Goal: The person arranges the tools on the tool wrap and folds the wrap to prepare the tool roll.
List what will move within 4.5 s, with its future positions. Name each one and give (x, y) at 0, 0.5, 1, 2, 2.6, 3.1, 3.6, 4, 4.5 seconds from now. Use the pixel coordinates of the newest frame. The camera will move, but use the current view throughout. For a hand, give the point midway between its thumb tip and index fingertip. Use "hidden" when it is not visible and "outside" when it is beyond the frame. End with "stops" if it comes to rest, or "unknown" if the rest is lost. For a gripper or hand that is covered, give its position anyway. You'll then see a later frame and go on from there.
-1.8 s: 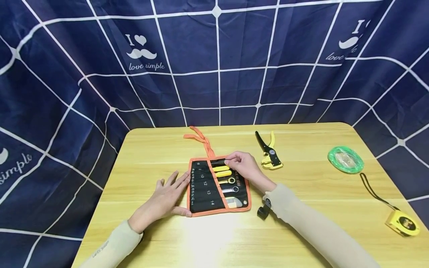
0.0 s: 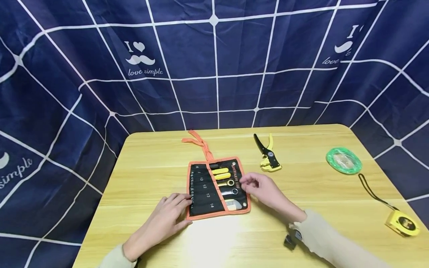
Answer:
black tool wrap with orange trim: (218, 188) (217, 189) (216, 183) (215, 183) (216, 181) (215, 177) (216, 177) (215, 175) (215, 172)
left hand: (199, 213) (197, 214) (193, 204) (197, 200) (197, 196) (196, 189) (197, 178) (199, 182) (197, 175)
right hand: (248, 187) (250, 208) (248, 197) (239, 189) (239, 186) (241, 175) (237, 177) (236, 173) (234, 170)

